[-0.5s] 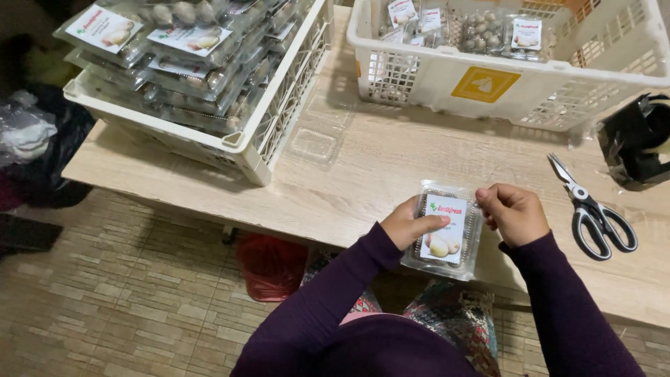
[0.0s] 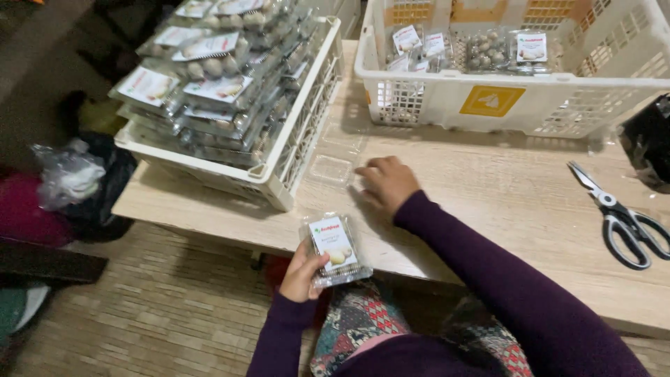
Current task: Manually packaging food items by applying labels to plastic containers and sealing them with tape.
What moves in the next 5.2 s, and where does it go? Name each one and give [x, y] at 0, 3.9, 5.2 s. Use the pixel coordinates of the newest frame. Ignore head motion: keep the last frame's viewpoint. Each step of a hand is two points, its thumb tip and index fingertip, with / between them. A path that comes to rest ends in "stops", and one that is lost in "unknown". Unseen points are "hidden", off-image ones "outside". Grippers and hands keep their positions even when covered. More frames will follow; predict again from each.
labeled clear plastic garlic container: [334, 247] [333, 169] [333, 169]
labeled clear plastic garlic container: [485, 49] [559, 123] [476, 160]
left hand: [329, 254]/[320, 230] [577, 315]/[573, 316] [459, 168]/[447, 147]
right hand: [361, 188]/[357, 170] [601, 119]/[590, 105] [488, 173]/[489, 171]

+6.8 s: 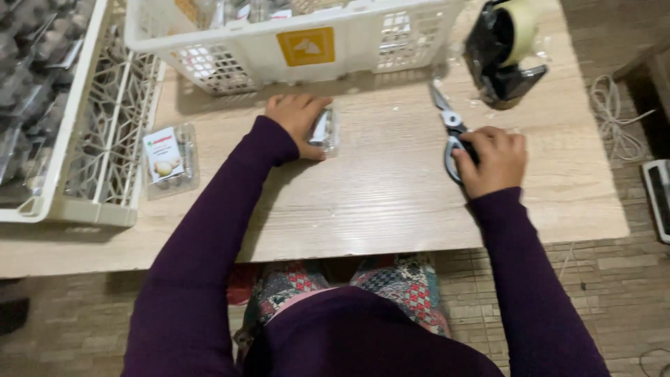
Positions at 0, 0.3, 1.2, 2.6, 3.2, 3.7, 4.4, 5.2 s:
strip of clear tape: hidden hidden [550, 70] [565, 134] [396, 162] [314, 160] [309, 157] [305, 152]
left hand: [325, 162]/[330, 100] [404, 136]/[393, 81] [528, 94]/[517, 82] [576, 102]/[574, 98] [373, 139]/[348, 116] [281, 153]/[276, 147] [274, 162]/[269, 149] [273, 158]/[271, 153]
right hand: [455, 150]/[463, 135] [548, 83]/[569, 76] [563, 65]/[560, 69] [559, 162]/[559, 164] [413, 179]/[418, 178] [350, 169]/[347, 165] [345, 156]/[355, 129] [339, 150]/[352, 129]

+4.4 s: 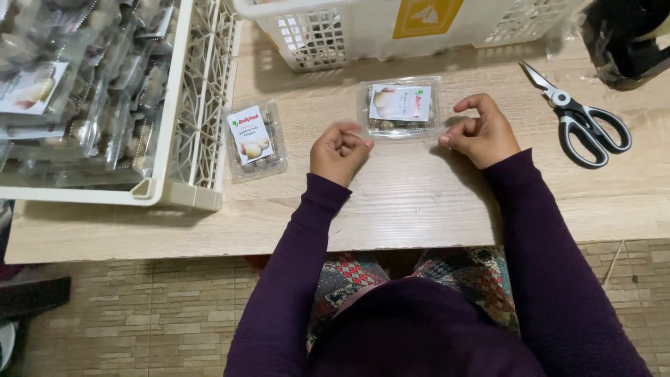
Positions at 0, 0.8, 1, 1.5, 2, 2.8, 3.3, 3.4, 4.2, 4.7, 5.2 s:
strip of clear tape: [405, 141] [401, 136] [401, 136] [400, 136] [399, 135] [420, 132] stops
left hand: [371, 146]/[364, 132] [365, 142]/[365, 137] [363, 145]/[366, 137] [364, 144]/[366, 137] [367, 134]/[347, 119] [424, 136]/[429, 98] [416, 138]/[422, 98] [416, 137]/[423, 98] [406, 136]/[422, 98] [406, 136]/[421, 98] [404, 141]/[410, 109]
right hand: [442, 141]/[455, 111] [437, 133]/[455, 110] [438, 134]/[453, 111] [434, 134]/[449, 113] [431, 135]/[452, 113] [430, 138]/[435, 132] [431, 133]/[443, 131] [434, 131]/[441, 131] [433, 126]/[442, 130] [431, 119]/[439, 127] [446, 118]/[444, 128]

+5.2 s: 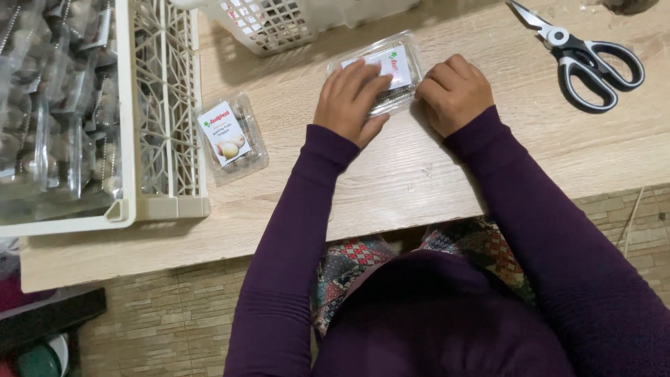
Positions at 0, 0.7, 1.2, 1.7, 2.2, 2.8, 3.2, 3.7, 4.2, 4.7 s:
labeled clear plastic garlic container: [377, 75] [382, 73] [380, 74] [379, 76] [398, 80] [415, 68] stops
strip of clear tape: [397, 106] [388, 107] [382, 108] [390, 106] hidden hidden hidden hidden hidden hidden
left hand: [386, 116]/[386, 80] [357, 118]/[339, 120] [342, 115]/[338, 115] [364, 108]/[363, 112] [422, 120]/[392, 61] outside outside outside outside outside
right hand: [428, 83]/[426, 94] [436, 88]/[430, 98] [430, 87]/[426, 97] [417, 100]/[425, 103] outside outside outside outside outside outside

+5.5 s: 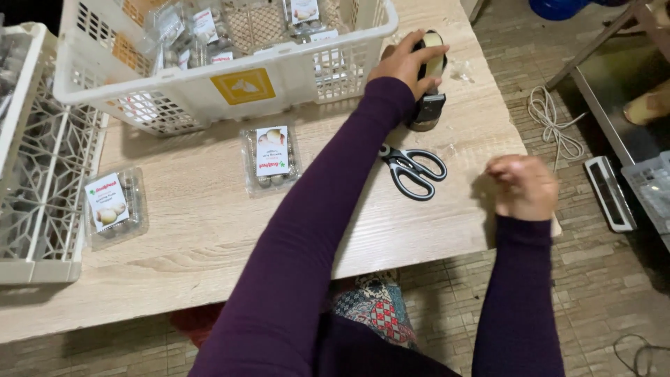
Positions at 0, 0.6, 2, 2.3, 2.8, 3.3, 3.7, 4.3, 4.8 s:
labeled clear plastic garlic container: [271, 156] [271, 156] [271, 156] [271, 156] [269, 152] [264, 149] [269, 146] [264, 145] [261, 143]
strip of clear tape: [471, 159] [460, 208] [278, 185] [280, 183] [279, 183] [274, 180] [276, 176] [275, 175] [282, 171]
left hand: [436, 77]/[444, 45] [458, 204]/[461, 200] [249, 196]/[227, 172] [249, 191]/[229, 169] [247, 188]/[229, 167] [252, 186]/[225, 157] [253, 178]/[233, 153] [256, 182]/[232, 151] [276, 179]/[276, 151]
right hand: [504, 167]/[500, 173] [526, 233]/[521, 249] [312, 184]/[311, 187] [309, 178]/[315, 184] [307, 177]/[319, 183] [294, 178]/[312, 186] [297, 175]/[312, 183] [294, 167]/[302, 145] [294, 171]/[294, 151]

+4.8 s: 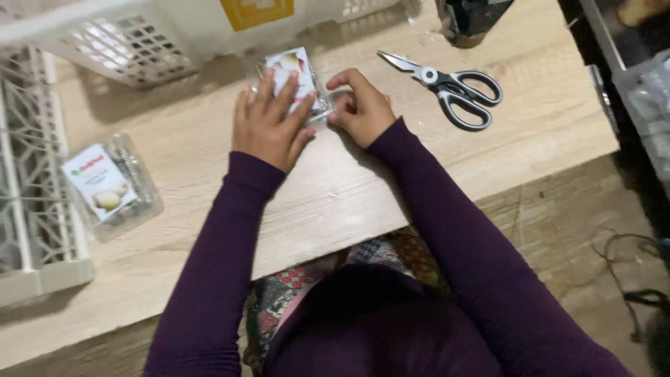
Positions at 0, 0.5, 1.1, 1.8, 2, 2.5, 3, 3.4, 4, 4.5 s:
labeled clear plastic garlic container: [291, 86] [295, 90] [287, 98] [286, 101] [290, 99] [295, 97] [291, 110] [301, 106] [263, 153] [272, 157]
black and white scissors: [443, 86] [443, 86] [443, 86] [443, 86] [443, 86] [443, 86] [458, 93] [435, 129] [374, 231] [375, 230]
strip of clear tape: [319, 119] [327, 121] [312, 130] [306, 135] [310, 130] [317, 129] hidden hidden hidden hidden
left hand: [313, 130]/[312, 94] [313, 131]/[315, 100] [301, 132]/[311, 103] [308, 149]/[291, 136] [294, 128]/[291, 137] [291, 134]/[290, 143] [290, 148]/[260, 125] [305, 120]/[268, 119] [278, 173]/[260, 150] [286, 182]/[260, 154]
right hand: [331, 118]/[330, 92] [342, 121]/[338, 104] [332, 112]/[326, 127] [321, 119]/[332, 133] [325, 120]/[333, 133] [359, 100]/[369, 108] [487, 117]/[477, 77] [451, 163]/[440, 133] [405, 257]/[365, 227] [400, 254]/[362, 225]

